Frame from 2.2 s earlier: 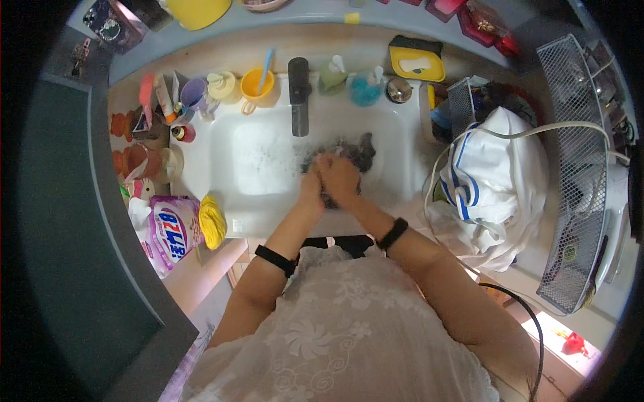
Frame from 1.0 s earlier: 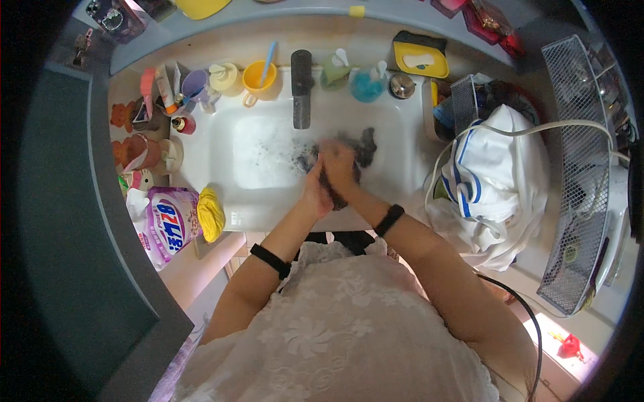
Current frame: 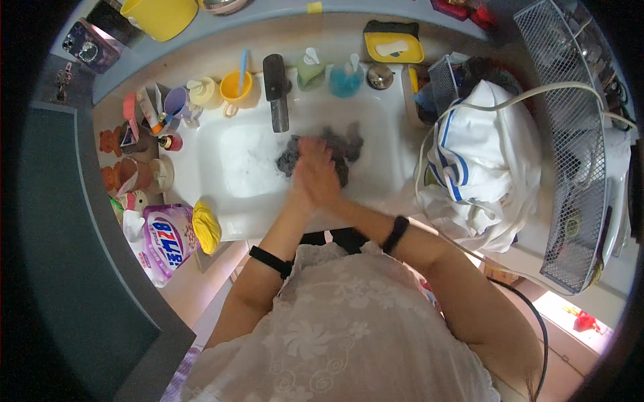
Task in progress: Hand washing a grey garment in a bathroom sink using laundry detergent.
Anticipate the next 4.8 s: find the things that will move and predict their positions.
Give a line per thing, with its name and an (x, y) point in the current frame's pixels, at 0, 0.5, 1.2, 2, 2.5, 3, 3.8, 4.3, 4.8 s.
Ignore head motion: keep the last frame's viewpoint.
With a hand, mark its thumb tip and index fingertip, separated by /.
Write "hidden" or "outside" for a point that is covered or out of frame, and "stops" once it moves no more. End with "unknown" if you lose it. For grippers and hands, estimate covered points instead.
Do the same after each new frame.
dark grey garment: (328, 155) (321, 164) (322, 164) (318, 163) (319, 160) (321, 158) (323, 158) (324, 158) (332, 154)
left hand: (303, 154)/(316, 144) (291, 150)/(303, 137) (273, 142)/(285, 164) (284, 156)/(305, 156) (305, 151)/(319, 149) (319, 157)/(334, 155) (318, 158)/(321, 160) (312, 160)/(320, 159) (316, 151)/(324, 152)
right hand: (315, 157)/(318, 137) (298, 171)/(307, 148) (369, 112)/(366, 102) (289, 202)/(295, 198) (318, 138)/(322, 143) (338, 133)/(339, 135) (317, 154)/(328, 152) (316, 153)/(323, 142) (310, 157)/(320, 154)

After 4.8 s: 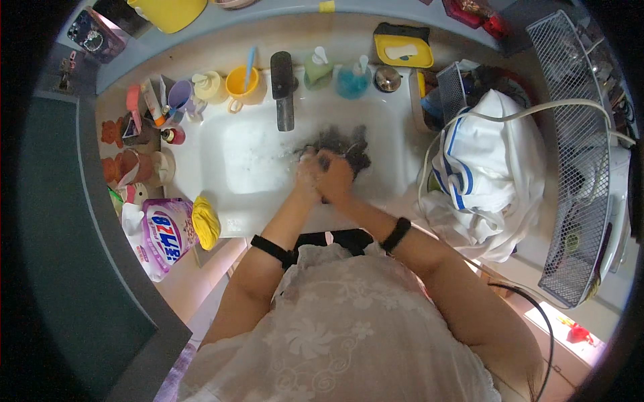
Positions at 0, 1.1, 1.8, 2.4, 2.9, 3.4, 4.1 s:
dark grey garment: (338, 155) (342, 157) (319, 156) (313, 154) (327, 136) stops
purple and white detergent pouch: (163, 235) (163, 235) (163, 235) (163, 235) (163, 235) (164, 223) (158, 253)
left hand: (322, 151)/(329, 151) (321, 148)/(333, 142) (284, 160)/(273, 163) (295, 182)/(288, 164) (272, 249)/(271, 234) (161, 253)/(160, 247) (145, 252)/(143, 244)
right hand: (316, 156)/(326, 154) (315, 154)/(319, 155) (341, 128)/(352, 123) (325, 164)/(323, 149) (333, 184)/(325, 172) (267, 257)/(263, 254) (302, 232)/(298, 232)

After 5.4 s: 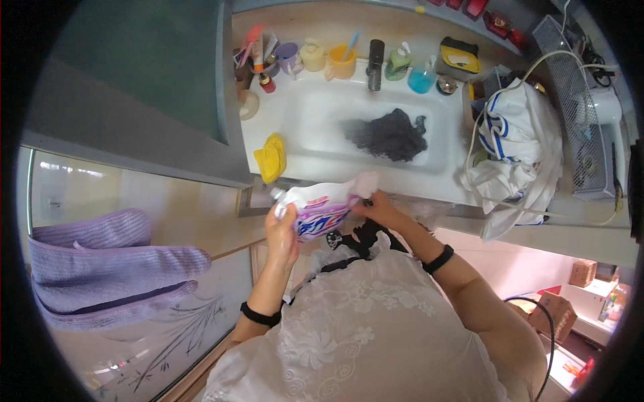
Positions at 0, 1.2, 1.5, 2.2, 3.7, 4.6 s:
purple and white detergent pouch: (322, 209) (409, 162) (409, 160) (408, 158) (259, 220) (250, 150)
left hand: (296, 202)/(297, 194) (374, 135)/(391, 135) (372, 133)/(390, 133) (375, 131)/(391, 130) (224, 227)/(231, 215) (210, 159)/(219, 149)
right hand: (355, 207)/(356, 188) (430, 145)/(433, 147) (429, 140)/(432, 143) (427, 134)/(432, 140) (288, 188)/(286, 182) (423, 185)/(417, 187)

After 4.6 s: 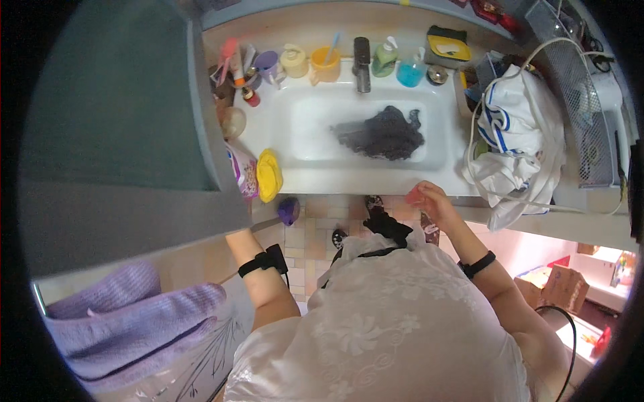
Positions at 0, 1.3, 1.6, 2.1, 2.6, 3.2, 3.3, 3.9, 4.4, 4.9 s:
dark grey garment: (384, 135) (384, 142) (373, 145) (365, 144) (365, 152) (358, 153) (352, 145) (362, 150) (353, 150) (363, 145)
purple and white detergent pouch: (241, 173) (223, 167) stops
left hand: (203, 189)/(210, 176) (338, 147)/(341, 152) (365, 125)/(380, 131) (360, 143)/(354, 138) (372, 162)/(357, 137) (350, 121)/(364, 127) (351, 120)/(366, 125) (340, 140)/(325, 146) (346, 120)/(364, 128) (344, 136)/(349, 137)
right hand: (425, 185)/(419, 189) (379, 140)/(381, 128) (382, 138)/(389, 125) (388, 137)/(394, 127) (363, 144)/(368, 124) (362, 132)/(364, 127) (360, 134)/(360, 127) (396, 128)/(408, 118) (347, 146)/(348, 142) (398, 122)/(404, 113)

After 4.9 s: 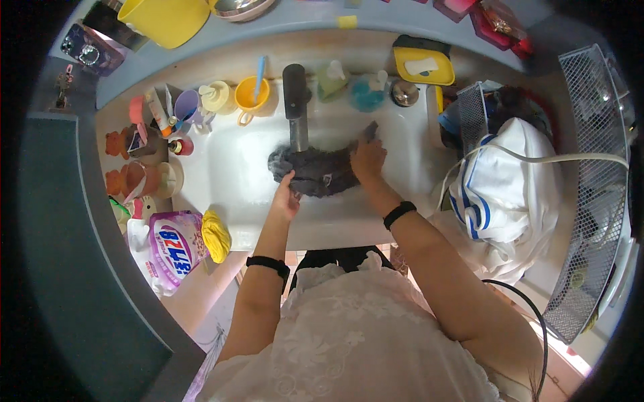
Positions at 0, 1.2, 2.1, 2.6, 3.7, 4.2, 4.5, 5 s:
dark grey garment: (320, 169) (295, 168) (291, 169) (281, 176) (281, 175) (279, 179) (299, 174) (296, 174)
left hand: (294, 175)/(299, 172) (279, 180)/(269, 173) (310, 178)/(319, 183) (303, 161)/(317, 170) (301, 176)/(321, 172) (310, 176)/(318, 173) (273, 176)/(271, 184) (256, 181)/(277, 180)
right hand: (356, 150)/(365, 137) (349, 151)/(358, 142) (336, 176)/(336, 163) (307, 177)/(315, 175) (308, 184)/(315, 179) (307, 175)/(312, 170) (344, 163)/(349, 153) (358, 165)/(356, 148)

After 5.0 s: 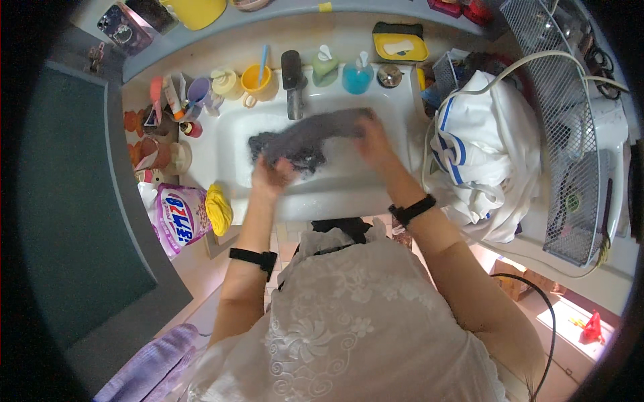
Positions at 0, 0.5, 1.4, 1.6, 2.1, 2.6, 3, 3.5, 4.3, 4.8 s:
dark grey garment: (300, 141) (296, 145) (297, 147) (300, 145) (303, 147) (310, 145) (305, 142) (316, 150) (315, 147) (311, 148)
left hand: (263, 151)/(283, 152) (311, 141)/(327, 141) (305, 140)/(321, 139) (317, 142)/(331, 140) (312, 136)/(324, 134) (308, 148)/(327, 146) (307, 144)/(315, 141) (316, 142)/(313, 145) (329, 142)/(341, 140) (324, 139)/(334, 137)
right hand: (353, 128)/(351, 114) (307, 155)/(310, 155) (305, 169)/(310, 167) (316, 149)/(322, 150) (317, 125)/(325, 125) (305, 162)/(311, 159) (313, 145)/(318, 146) (345, 134)/(357, 136) (339, 137)/(343, 141) (338, 125)/(343, 129)

